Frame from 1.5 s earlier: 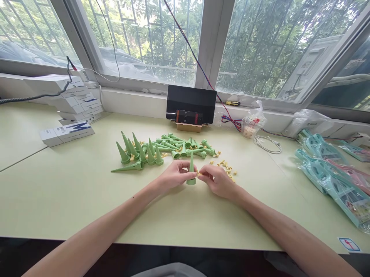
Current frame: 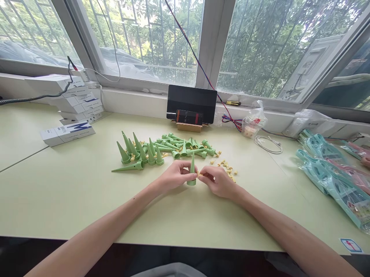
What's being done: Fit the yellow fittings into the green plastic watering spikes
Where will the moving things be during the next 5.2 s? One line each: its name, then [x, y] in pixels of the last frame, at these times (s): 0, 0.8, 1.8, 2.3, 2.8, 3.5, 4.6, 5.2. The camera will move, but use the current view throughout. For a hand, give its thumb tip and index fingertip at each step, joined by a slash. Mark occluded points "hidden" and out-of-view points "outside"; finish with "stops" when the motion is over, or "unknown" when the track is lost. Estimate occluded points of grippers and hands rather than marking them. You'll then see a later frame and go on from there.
green plastic watering spike: [191, 172] [194, 169] [191, 169] [173, 157] [169, 154] hidden hidden hidden
left hand: [199, 175]/[198, 176] [200, 176]/[202, 168] [196, 169]/[196, 168] [177, 156]/[177, 159] [173, 152]/[174, 156] [173, 148]/[172, 154] [171, 147]/[172, 152] [169, 148]/[169, 144]
right hand: [200, 177]/[204, 181] [198, 181]/[204, 182] [200, 173]/[208, 180] [200, 173]/[212, 179] stops

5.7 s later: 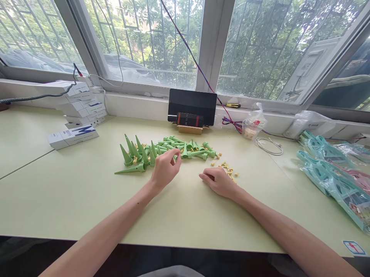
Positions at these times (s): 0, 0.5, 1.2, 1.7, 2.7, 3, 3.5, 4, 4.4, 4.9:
green plastic watering spike: [201, 156] [201, 156] [201, 156] [201, 156] [201, 156] [201, 156] [201, 157] [200, 160] [201, 163] [201, 168]
left hand: [179, 156]/[181, 156] [178, 160]/[181, 161] [175, 161]/[176, 165] [175, 160]/[174, 166] [190, 169]/[188, 177] [191, 172]/[193, 175] [189, 170]/[195, 173] [189, 171]/[195, 164] [188, 170]/[197, 160] [189, 169]/[195, 159]
right hand: [202, 175]/[213, 181] [202, 175]/[213, 181] [202, 175]/[213, 180] [202, 175]/[213, 181] [202, 175]/[207, 181] [214, 161]/[213, 160] [207, 168]/[203, 158] [206, 167]/[202, 159] [205, 170]/[200, 164] [205, 174]/[203, 171]

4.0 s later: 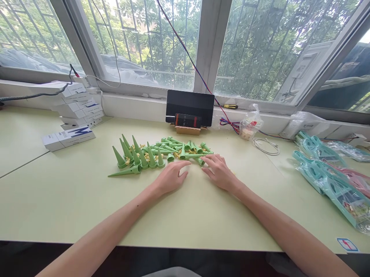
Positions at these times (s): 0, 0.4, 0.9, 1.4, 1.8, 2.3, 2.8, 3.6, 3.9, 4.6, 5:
green plastic watering spike: [198, 161] [199, 164] [199, 168] [199, 169] [195, 172] [195, 171] [194, 169] [189, 166] [188, 166] [186, 177] [185, 179]
left hand: [187, 172]/[193, 164] [186, 171]/[195, 161] [187, 170]/[193, 160] [190, 165]/[190, 169] [193, 166]/[191, 173] [195, 169]/[195, 172] [193, 167]/[195, 168] [191, 164]/[188, 168] [190, 162]/[186, 168] [189, 171]/[188, 165] [189, 170]/[189, 165]
right hand: [204, 168]/[199, 160] [203, 171]/[198, 165] [202, 175]/[201, 172] [201, 175]/[204, 173] [198, 181]/[201, 176] [196, 184]/[197, 171] [200, 176]/[196, 167] [206, 167]/[204, 161] [212, 166]/[207, 162] stops

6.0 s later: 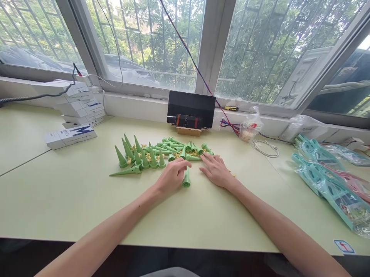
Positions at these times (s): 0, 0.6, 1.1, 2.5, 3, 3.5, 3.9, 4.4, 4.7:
left hand: [183, 166]/[191, 169] [185, 165]/[191, 169] [185, 166]/[191, 169] [193, 170]/[192, 175] [193, 171]/[193, 175] [193, 171]/[191, 177] [193, 171]/[191, 178] [191, 166]/[190, 167] [190, 168]/[187, 167]
right hand: [200, 168]/[200, 157] [202, 166]/[200, 159] [209, 165]/[203, 162] [200, 172]/[200, 171] [199, 173]/[201, 168] [199, 173]/[205, 169] [198, 174]/[199, 164] [200, 172]/[198, 168] [201, 172]/[199, 166]

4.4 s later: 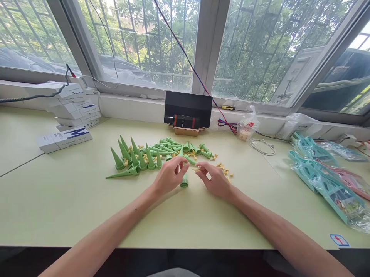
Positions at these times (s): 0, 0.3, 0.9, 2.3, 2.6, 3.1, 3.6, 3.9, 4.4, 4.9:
green plastic watering spike: [184, 179] [184, 179] [186, 177] [187, 168] [186, 169] [188, 171] [189, 172] stops
small yellow fitting: [195, 168] [197, 168] [199, 170] [197, 169] [196, 171] [193, 174] [191, 176] stops
left hand: [189, 166]/[188, 167] [188, 168]/[185, 167] [190, 179]/[192, 174] [189, 163]/[187, 172] [188, 163]/[186, 172] [190, 165]/[186, 173] [192, 167]/[186, 175] [192, 167]/[186, 175] [193, 169]/[188, 177] [193, 169]/[190, 177]
right hand: [198, 172]/[195, 168] [199, 172]/[197, 166] [199, 172]/[197, 167] [198, 173]/[195, 169] [196, 175]/[194, 170] [193, 178]/[192, 173] [191, 181]/[190, 175] [192, 180]/[191, 178] [191, 183]/[191, 178] [190, 184]/[192, 181]

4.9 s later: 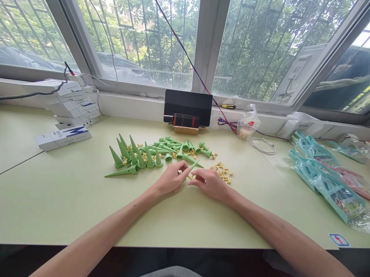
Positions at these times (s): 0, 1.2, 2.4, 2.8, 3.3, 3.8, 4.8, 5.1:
right hand: [189, 183]/[192, 180] [191, 179]/[198, 184] [194, 174]/[195, 175] [193, 176]/[194, 173] [193, 177]/[193, 171] [193, 180]/[195, 176] [195, 175]/[202, 183] [197, 173]/[203, 183]

